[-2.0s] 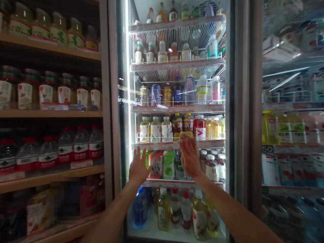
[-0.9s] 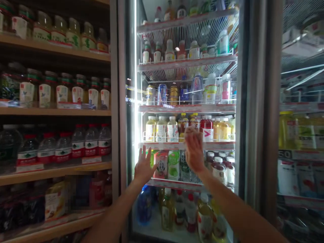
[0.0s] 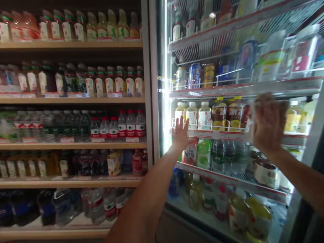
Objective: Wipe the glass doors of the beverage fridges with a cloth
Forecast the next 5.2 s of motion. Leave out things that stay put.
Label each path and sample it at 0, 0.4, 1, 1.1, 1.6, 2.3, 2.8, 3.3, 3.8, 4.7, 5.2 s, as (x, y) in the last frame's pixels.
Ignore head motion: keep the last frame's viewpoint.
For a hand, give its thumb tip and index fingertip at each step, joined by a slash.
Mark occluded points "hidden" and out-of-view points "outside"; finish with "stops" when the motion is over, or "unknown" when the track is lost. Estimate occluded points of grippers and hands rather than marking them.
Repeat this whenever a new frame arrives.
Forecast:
small crumpled beige cloth: (268, 109) (270, 111) (246, 116) (314, 99) (274, 111) (186, 113) (189, 118) (174, 122) (214, 127) (225, 121) (218, 113)
left hand: (194, 140)/(187, 120) (194, 139)/(187, 119) (192, 136)/(186, 118) (192, 136)/(186, 118) (193, 135)/(187, 118) (193, 120)/(193, 110) (202, 129)/(204, 118) (188, 131)/(189, 121) (201, 134)/(208, 126) (215, 131)/(225, 124) (217, 126)/(220, 116)
right hand: (238, 129)/(238, 115) (240, 130)/(242, 115) (246, 130)/(245, 116) (264, 122)/(278, 104) (259, 125)/(273, 108) (269, 129)/(279, 112) (268, 130)/(274, 113) (268, 130)/(274, 113) (269, 130)/(272, 113) (270, 129)/(276, 113) (270, 129)/(277, 112)

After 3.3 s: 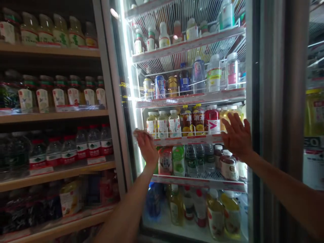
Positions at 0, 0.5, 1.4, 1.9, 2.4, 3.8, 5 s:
small crumpled beige cloth: (141, 136) (181, 135) (190, 128) (183, 122) (155, 120) (154, 122) (139, 144)
left hand: (158, 142)/(155, 132) (171, 143)/(175, 135) (183, 139)/(189, 131) (184, 134)/(184, 124) (163, 127)/(159, 117) (164, 131)/(161, 121) (154, 151)/(151, 142)

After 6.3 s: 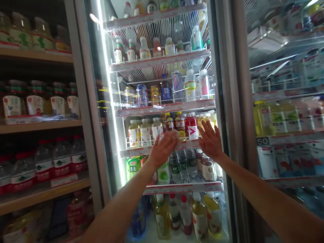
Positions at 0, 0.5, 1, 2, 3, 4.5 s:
small crumpled beige cloth: (173, 137) (169, 125) (190, 119) (189, 150) (213, 138) (158, 154)
left hand: (163, 144)/(168, 136) (167, 134)/(167, 122) (154, 146)/(143, 131) (151, 165)/(148, 149) (152, 166)/(148, 150) (138, 179)/(137, 162)
right hand: (198, 137)/(197, 125) (183, 137)/(178, 124) (185, 125)/(183, 117) (192, 160)/(185, 151) (203, 156)/(200, 143) (156, 174)/(148, 167)

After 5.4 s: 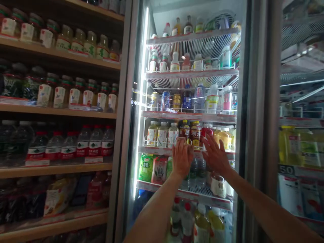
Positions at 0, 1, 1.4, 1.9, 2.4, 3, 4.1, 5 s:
small crumpled beige cloth: (184, 145) (169, 143) (163, 143) (181, 138) (178, 128) (167, 121) (147, 149) (145, 148)
right hand: (202, 154)/(201, 141) (207, 154)/(205, 143) stops

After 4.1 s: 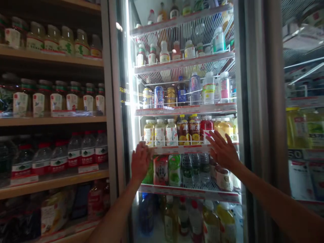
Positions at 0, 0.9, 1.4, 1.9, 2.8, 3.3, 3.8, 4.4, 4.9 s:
small crumpled beige cloth: (144, 150) (142, 149) (140, 148) (134, 155) (151, 125) (152, 117) (159, 129) (167, 142) (138, 148)

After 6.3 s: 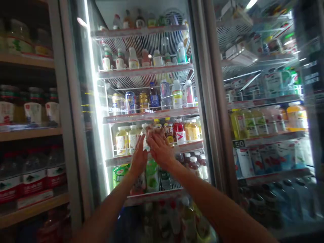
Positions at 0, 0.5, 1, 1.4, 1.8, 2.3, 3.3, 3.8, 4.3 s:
small crumpled beige cloth: (154, 132) (208, 130) (201, 141) (196, 144) (190, 145) (211, 149) (159, 158) (174, 169) (176, 143)
left hand: (146, 148)/(142, 134) (144, 156)/(137, 143) (142, 169)/(137, 151) (143, 168)/(138, 151) (143, 169)/(138, 151) (143, 169)/(138, 150) (139, 171)/(136, 153) stops
right hand: (149, 148)/(145, 137) (196, 142)/(198, 130) (190, 154)/(192, 142) (186, 160)/(184, 148) (184, 157)/(182, 148) (198, 157)/(200, 146) (161, 172)/(152, 162) (179, 178)/(170, 169) (176, 153)/(167, 144)

